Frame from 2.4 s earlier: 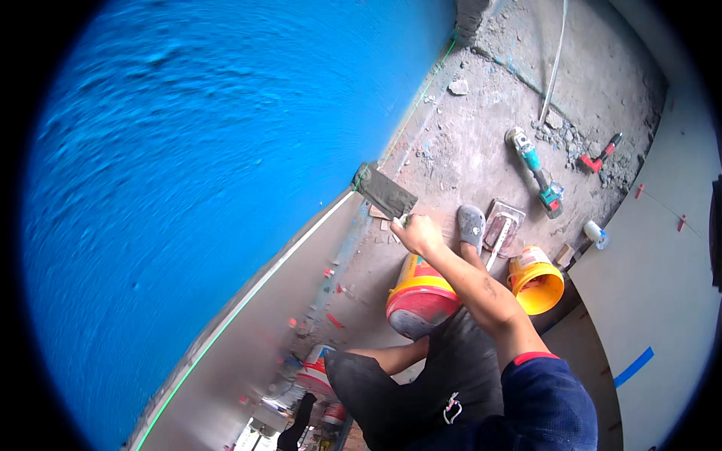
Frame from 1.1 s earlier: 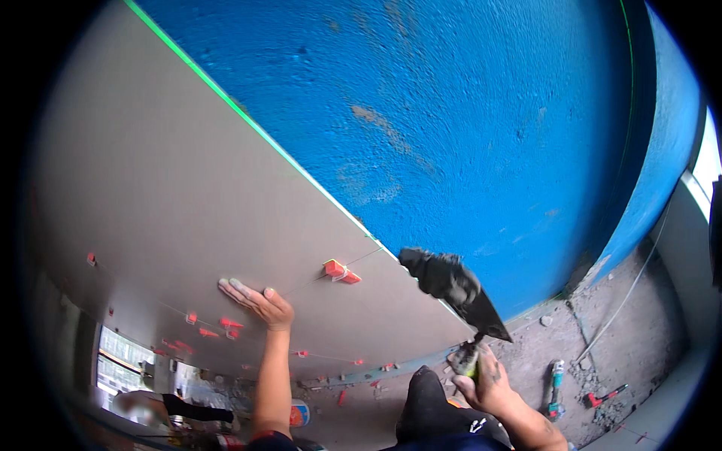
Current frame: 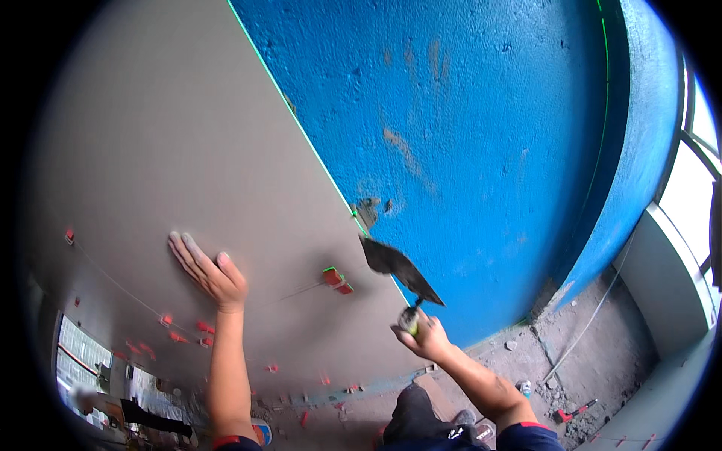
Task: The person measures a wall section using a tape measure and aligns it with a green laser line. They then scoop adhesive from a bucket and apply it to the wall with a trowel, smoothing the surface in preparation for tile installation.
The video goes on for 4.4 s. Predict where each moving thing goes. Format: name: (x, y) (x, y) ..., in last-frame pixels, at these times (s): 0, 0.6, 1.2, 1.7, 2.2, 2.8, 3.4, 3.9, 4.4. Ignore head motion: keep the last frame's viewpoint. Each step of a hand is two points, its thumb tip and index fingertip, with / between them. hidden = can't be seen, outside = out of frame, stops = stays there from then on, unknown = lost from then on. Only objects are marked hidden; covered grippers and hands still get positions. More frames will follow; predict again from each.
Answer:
steel trowel with yellow-green handle: (404, 280) (392, 125) (336, 157) outside (283, 48) (341, 123) (366, 218) (388, 246) (436, 362)
right hand: (394, 334)/(405, 313) (338, 242)/(367, 223) (325, 258)/(355, 239) (272, 158)/(313, 134) (256, 162)/(294, 162) (316, 232)/(347, 228) (347, 284)/(372, 271) (366, 317)/(384, 290) (422, 387)/(433, 379)

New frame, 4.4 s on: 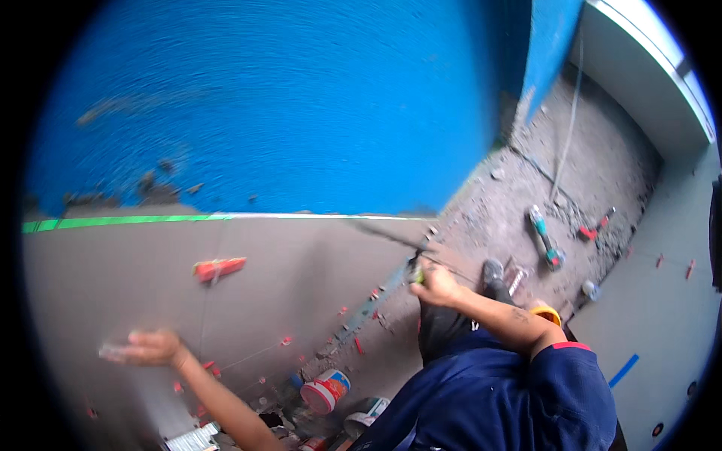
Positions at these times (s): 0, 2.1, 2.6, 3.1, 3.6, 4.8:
steel trowel with yellow-green handle: (413, 250) (445, 224) (439, 226) (425, 228) (408, 229) (302, 286)
right hand: (412, 287)/(420, 271) (456, 230)/(461, 236) (453, 237)/(457, 241) (444, 239)/(453, 246) (439, 245)/(453, 257) (312, 375)/(338, 356)

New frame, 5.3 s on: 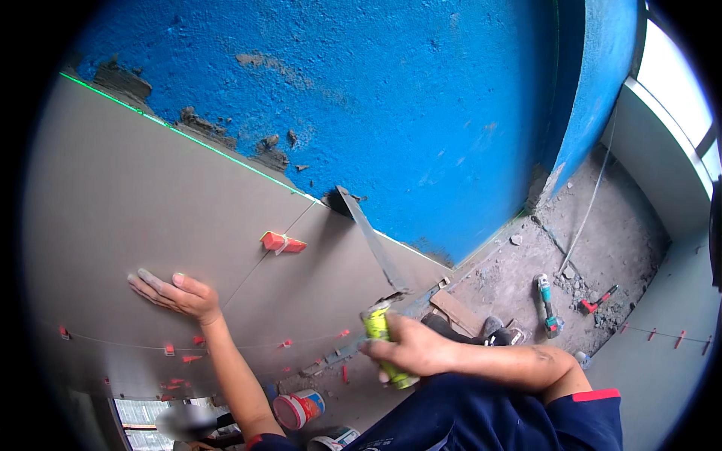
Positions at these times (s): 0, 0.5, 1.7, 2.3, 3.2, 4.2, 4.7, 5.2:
steel trowel with yellow-green handle: (378, 265) (415, 293) (397, 252) (290, 190) (269, 144) (105, 31) (258, 19) (482, 179)
right hand: (370, 346)/(383, 348) (431, 361)/(440, 361) (398, 286)/(403, 270) (314, 267)/(324, 242) (308, 208)/(317, 188) (150, 82)/(162, 51) (293, 145)/(300, 113) (467, 256)/(475, 256)

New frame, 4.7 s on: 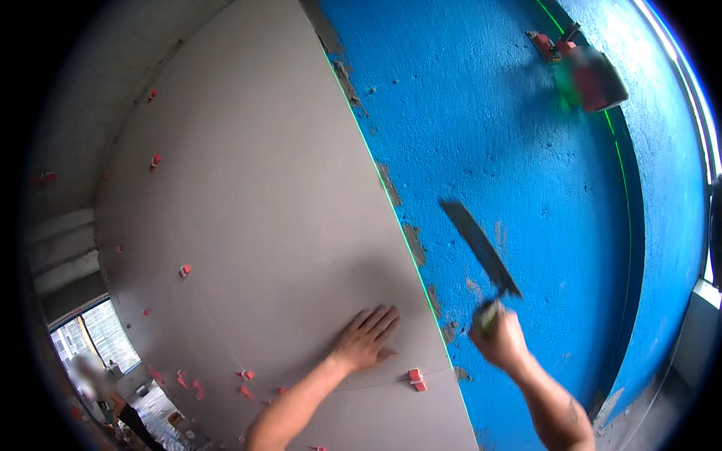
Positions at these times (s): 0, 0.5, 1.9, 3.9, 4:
steel trowel with yellow-green handle: (485, 259) (550, 384) (581, 430) outside outside
left hand: (389, 347)/(386, 313) (357, 100)/(342, 69) (504, 401)/(519, 376) outside/(477, 440) outside/(478, 444)
right hand: (473, 331)/(482, 318) (522, 428)/(526, 430) outside unknown

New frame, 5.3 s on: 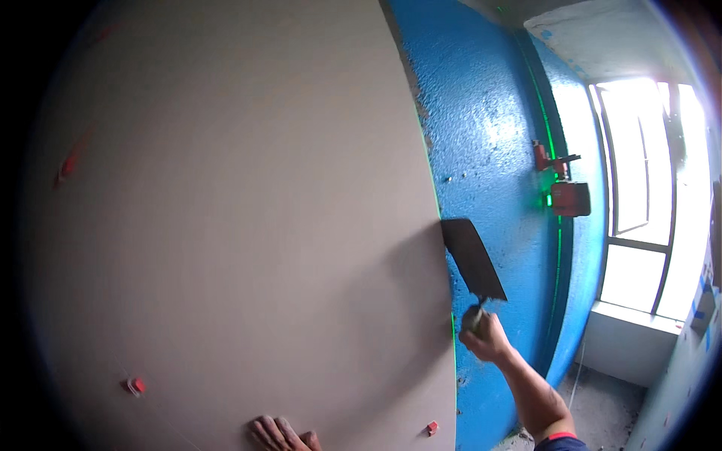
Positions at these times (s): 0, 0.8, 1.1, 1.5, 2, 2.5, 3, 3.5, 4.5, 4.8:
steel trowel with yellow-green handle: (476, 268) outside outside (487, 60) (566, 357) (565, 356) (561, 384) (555, 424) hidden hidden
left hand: (314, 435)/(278, 417) (318, 434)/(284, 417) (323, 435)/(289, 408) (404, 265)/(415, 208) (383, 39)/(383, 10) outside outside (423, 19)/outside outside outside
right hand: (463, 334)/(466, 329) (409, 60)/(407, 58) (385, 17)/(392, 18) (487, 142)/(493, 141) (549, 411)/(553, 404) (543, 412)/(546, 414) (532, 420)/(536, 424) outside unknown

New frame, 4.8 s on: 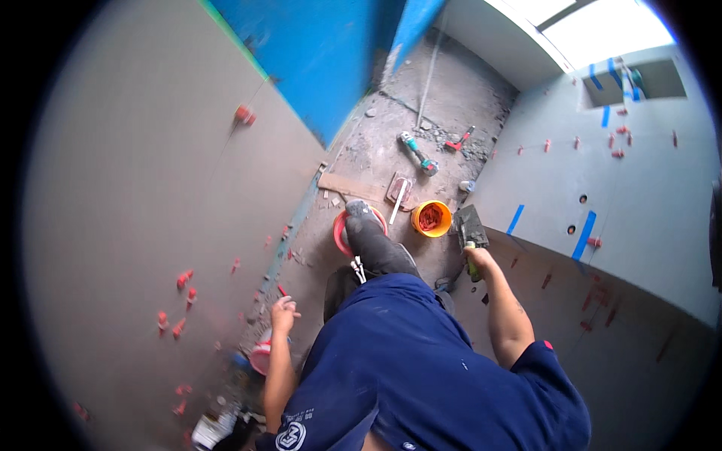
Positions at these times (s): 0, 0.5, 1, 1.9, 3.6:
steel trowel with yellow-green handle: (470, 235) (433, 206) (398, 196) (323, 342) (302, 395)
left hand: (291, 306)/(292, 297) (340, 349)/(338, 344) (393, 303)/(390, 300) (392, 362)/(389, 361) (285, 397)/(287, 395)
right hand: (463, 252)/(465, 259) (440, 221)/(443, 224) (408, 193)/(411, 196) (327, 349)/(330, 346) (245, 339)/(244, 336)

